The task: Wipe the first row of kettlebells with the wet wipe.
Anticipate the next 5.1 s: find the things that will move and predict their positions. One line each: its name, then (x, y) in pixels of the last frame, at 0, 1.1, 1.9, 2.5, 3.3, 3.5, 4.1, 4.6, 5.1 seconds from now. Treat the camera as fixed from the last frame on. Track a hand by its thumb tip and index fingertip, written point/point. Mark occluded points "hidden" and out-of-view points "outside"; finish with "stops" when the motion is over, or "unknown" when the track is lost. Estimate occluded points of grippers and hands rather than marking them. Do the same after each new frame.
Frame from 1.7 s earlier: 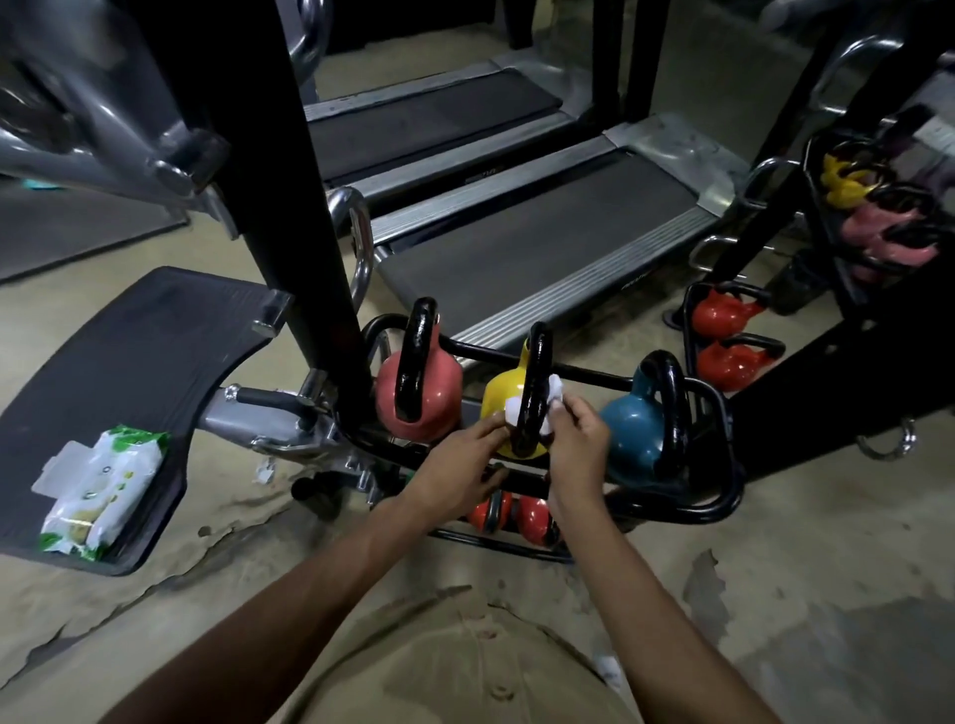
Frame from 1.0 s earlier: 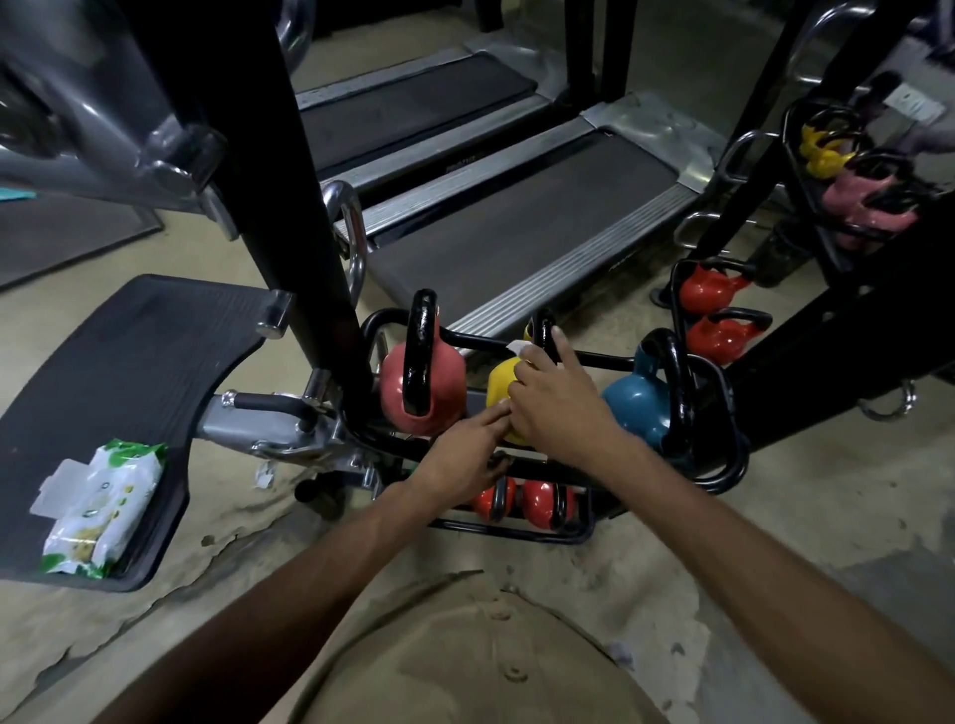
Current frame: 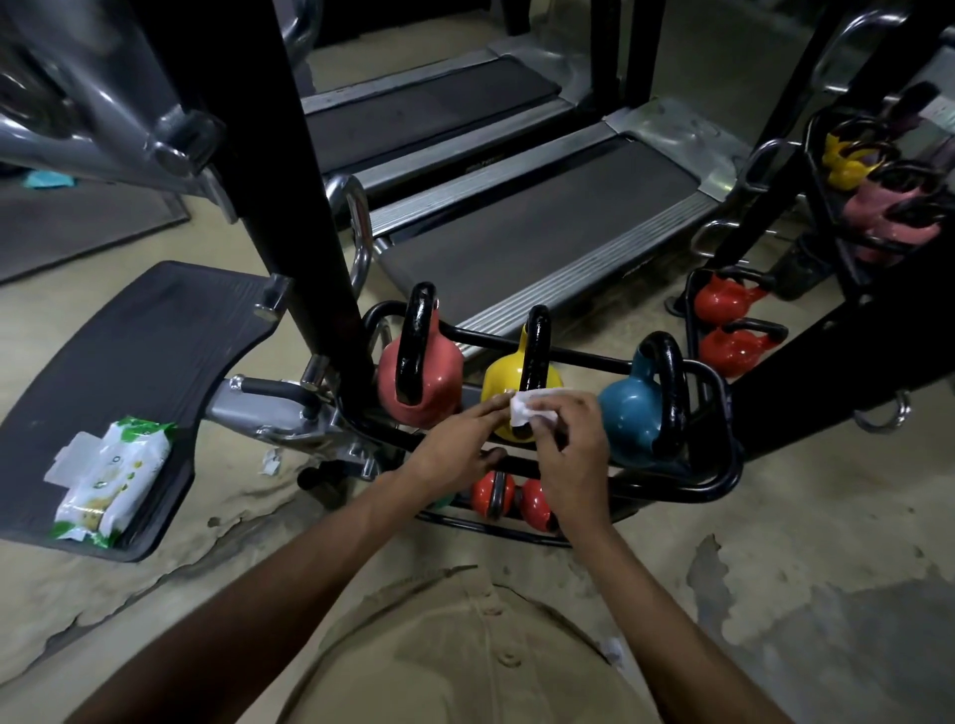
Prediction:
white wet wipe: (528, 408) (542, 401) (516, 422) (511, 393) (547, 409) (511, 395) (525, 411) (531, 380) (538, 349)
left hand: (502, 453)/(518, 404) (505, 454)/(515, 402) (503, 447)/(512, 409) (491, 443)/(507, 423) (490, 446)/(517, 409) (492, 446)/(511, 410) (488, 445)/(514, 410) (489, 445)/(505, 423) (487, 443)/(512, 409)
right hand: (537, 418)/(531, 407) (545, 401)/(525, 401) (545, 419)/(530, 412) (511, 432)/(516, 427) (542, 404)/(533, 400) (537, 391)/(516, 385) (530, 425)/(528, 415) (501, 414)/(506, 414) (541, 361)/(538, 353)

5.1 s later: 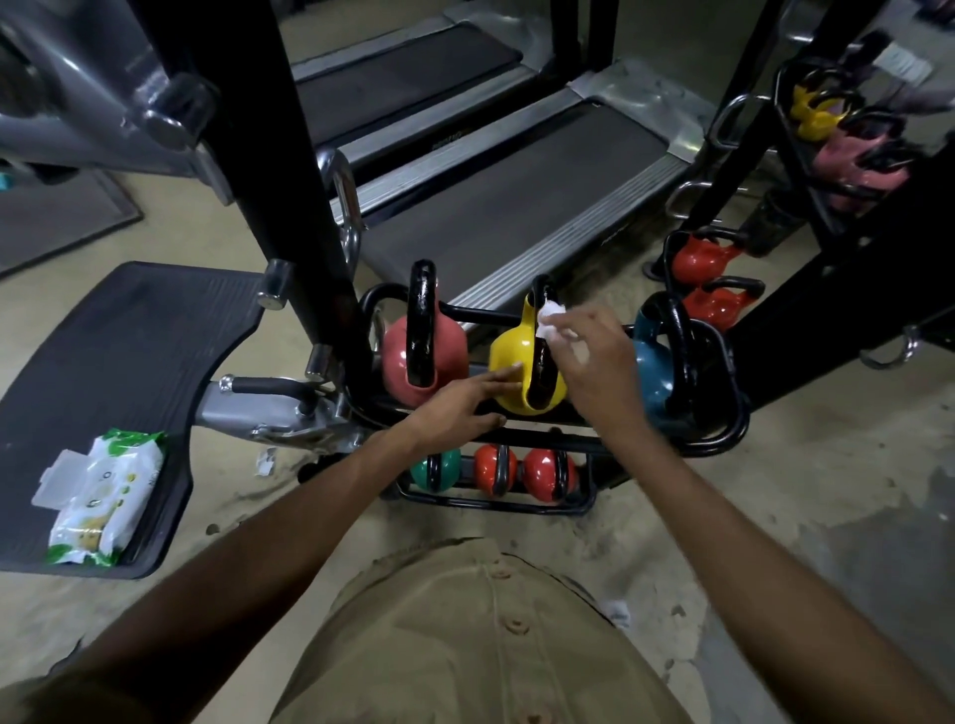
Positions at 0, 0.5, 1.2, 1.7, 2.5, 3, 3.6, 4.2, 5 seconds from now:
white wet wipe: (551, 318) (563, 328) hidden hidden (715, 294) (670, 311) (631, 325) (647, 290) (647, 321)
left hand: (503, 418)/(524, 382) (522, 395)/(524, 329) (532, 397)/(546, 331) (525, 414)/(544, 344) (675, 388)/(678, 320) (701, 385)/(694, 320) (694, 391)/(689, 322) (691, 415)/(688, 346) (699, 414)/(686, 348)
right hand: (555, 330)/(551, 322) (566, 328)/(560, 314) (530, 294)/(532, 299) (561, 331)/(537, 335) (722, 296)/(716, 279) (653, 283)/(649, 293) (655, 325)/(633, 332) (648, 285)/(647, 295) (675, 321)/(665, 317)

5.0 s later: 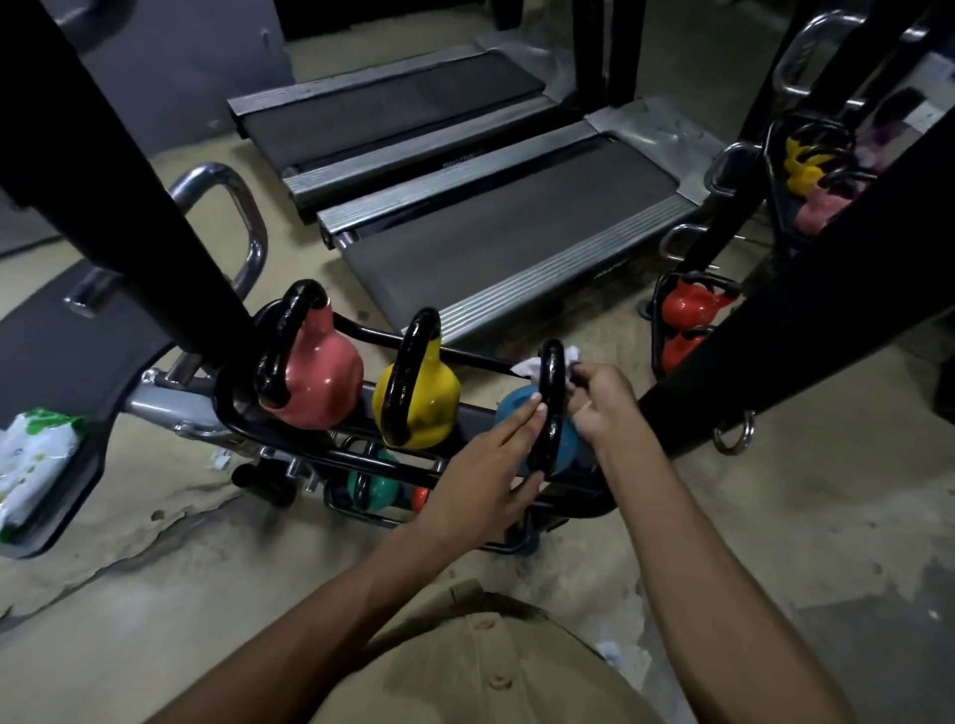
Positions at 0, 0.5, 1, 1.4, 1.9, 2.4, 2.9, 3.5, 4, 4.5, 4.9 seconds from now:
white wet wipe: (537, 366) (540, 335) (531, 366) (551, 381) (539, 359) (558, 360) (550, 380) (550, 344) (545, 396) (527, 395) (558, 348)
left hand: (545, 474)/(543, 401) (544, 473)/(545, 398) (537, 473)/(544, 398) (538, 479)/(543, 401) (532, 480)/(543, 401) (528, 480)/(542, 400) (544, 490)/(540, 404) (544, 488)/(536, 405) (537, 480)/(529, 423) (538, 483)/(534, 432) (549, 483)/(537, 426)
right hand: (566, 370)/(555, 364) (553, 333)/(544, 343) (534, 352)/(545, 352) (570, 399)/(565, 389) (561, 374)/(543, 367) (558, 354)/(559, 366) (557, 389)/(548, 383) (536, 361)/(532, 365) (537, 389)/(543, 387) (558, 385)/(536, 384) (546, 363)/(539, 359)

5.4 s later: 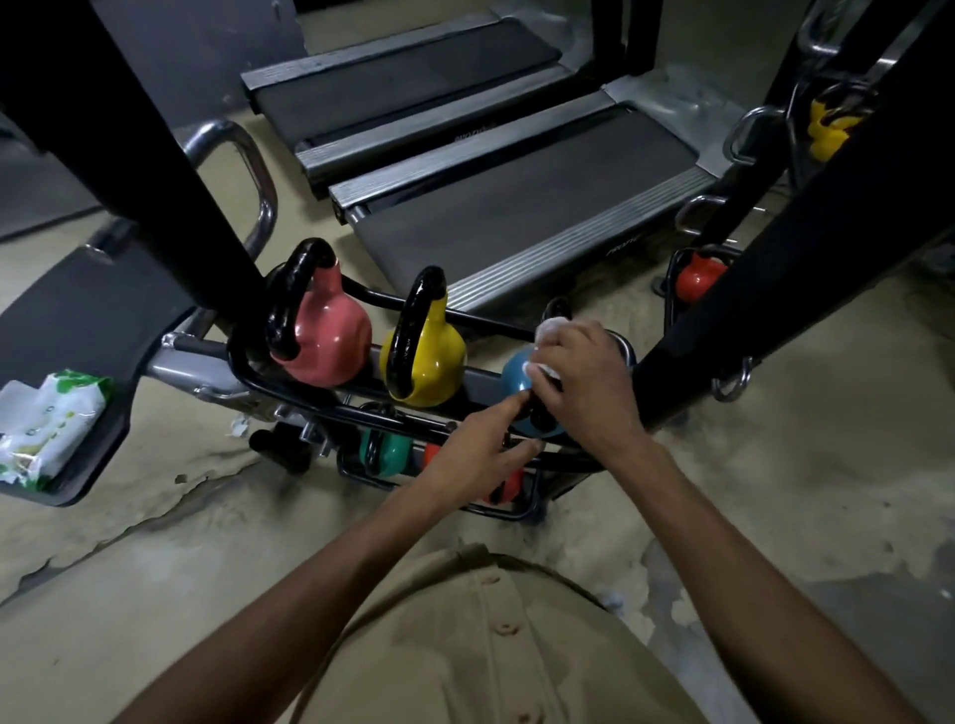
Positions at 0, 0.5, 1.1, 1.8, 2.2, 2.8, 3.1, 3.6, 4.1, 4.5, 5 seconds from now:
white wet wipe: (549, 333) (558, 388) (539, 329) (568, 390) (546, 402) (519, 390) (539, 425) (559, 418) (563, 408) (534, 407) (512, 397)
left hand: (542, 439)/(541, 392) (534, 442)/(534, 387) (518, 441)/(533, 389) (524, 445)/(528, 387) (521, 450)/(530, 391) (504, 457)/(531, 403) (508, 452)/(530, 393) (507, 453)/(528, 393) (507, 451)/(528, 393) (510, 452)/(528, 396) (508, 455)/(527, 412)
right hand: (535, 365)/(537, 362) (573, 376)/(560, 391) (532, 369)/(536, 364) (571, 382)/(555, 397) (545, 407)/(549, 408) (538, 425)/(528, 413) (554, 424)/(545, 421) (570, 385)/(550, 393) (570, 404)/(555, 393) (551, 414)/(545, 403) (522, 419)/(530, 410)

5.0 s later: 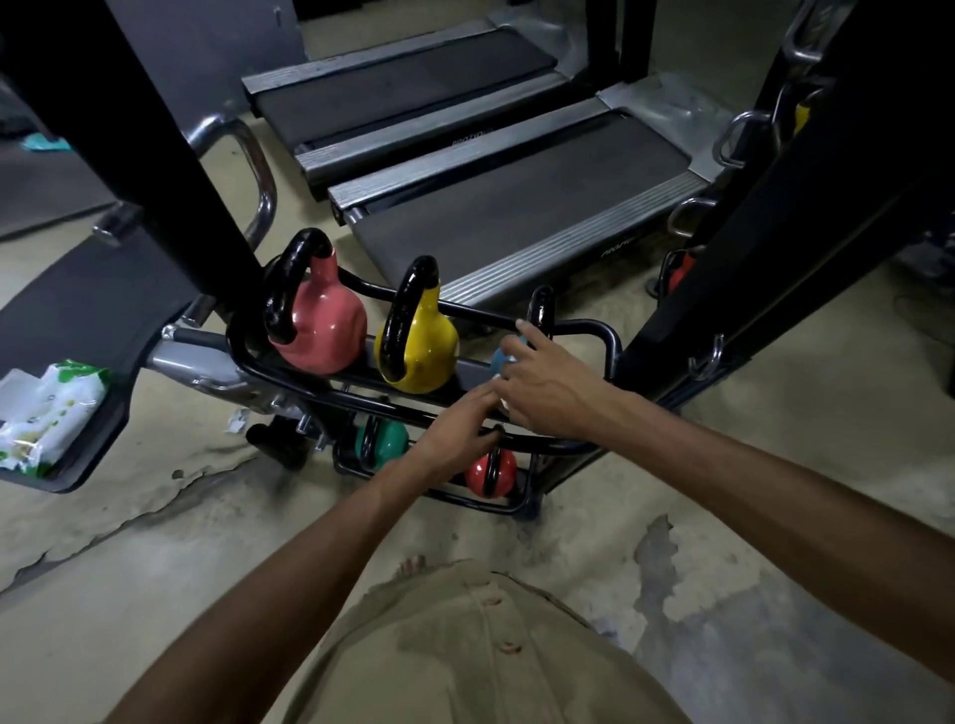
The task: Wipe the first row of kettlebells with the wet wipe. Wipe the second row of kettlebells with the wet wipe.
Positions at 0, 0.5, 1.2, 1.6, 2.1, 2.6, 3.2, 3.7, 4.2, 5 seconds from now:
white wet wipe: (500, 379) (544, 386) (555, 302) (540, 285) (547, 288) (556, 353) (516, 298) (526, 330) (471, 495) (328, 597)
left hand: (497, 437)/(515, 396) (494, 432)/(518, 378) (530, 398)/(544, 324) (523, 389)/(545, 322) (519, 435)/(547, 369) (513, 443)/(540, 375) (505, 434)/(515, 378) (503, 439)/(518, 387) (453, 485)/(463, 481) (321, 576)/(330, 582)
right hand: (509, 400)/(518, 393) (558, 393)/(550, 381) (553, 311)/(547, 306) (545, 281)/(551, 292) (529, 329)/(532, 338) (557, 350)/(553, 342) (523, 303)/(523, 308) (505, 391)/(490, 380) (487, 458)/(479, 460) (347, 582)/(346, 594)

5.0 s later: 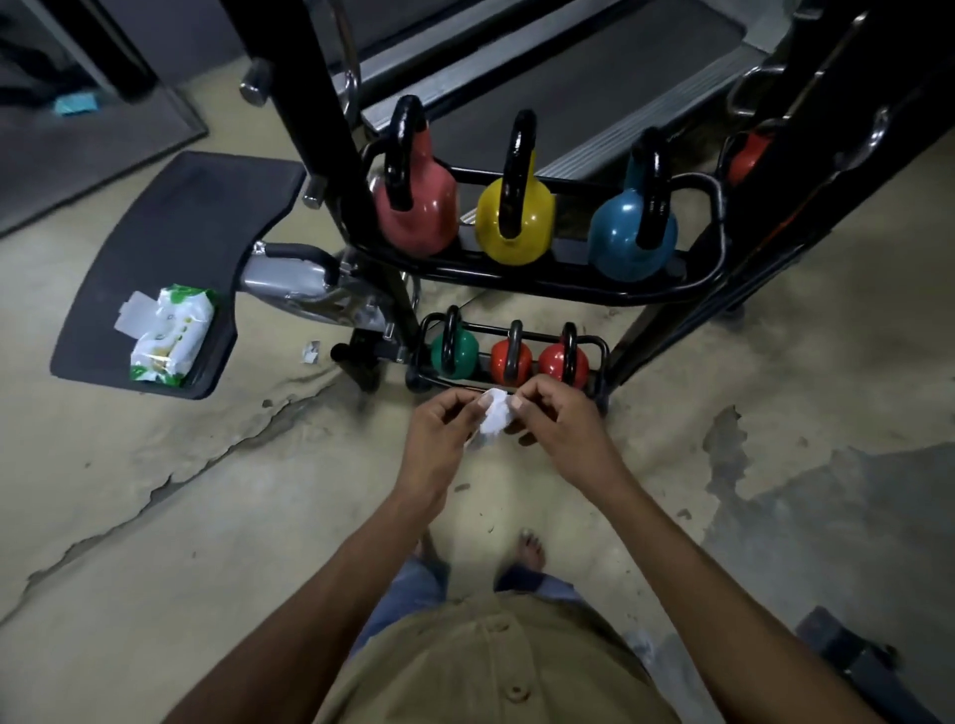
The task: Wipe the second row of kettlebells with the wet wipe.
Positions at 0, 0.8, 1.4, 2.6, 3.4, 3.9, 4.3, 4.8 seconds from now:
white wet wipe: (495, 413) (427, 393) (442, 383) (449, 371) (467, 362) (447, 355) (446, 347) (448, 334)
left hand: (484, 400)/(492, 405) (405, 392)/(412, 400) (425, 383)/(436, 384) (448, 364)/(447, 370) (459, 366)/(456, 363) (447, 351)/(447, 351) (446, 341)/(445, 339) (439, 336)/(439, 331)
right hand: (513, 397)/(513, 408) (461, 368)/(449, 380) (452, 380)/(464, 364) (471, 350)/(473, 346) (475, 361)/(472, 355) (454, 359)/(451, 354) (449, 344)/(454, 343) (448, 330)/(446, 328)

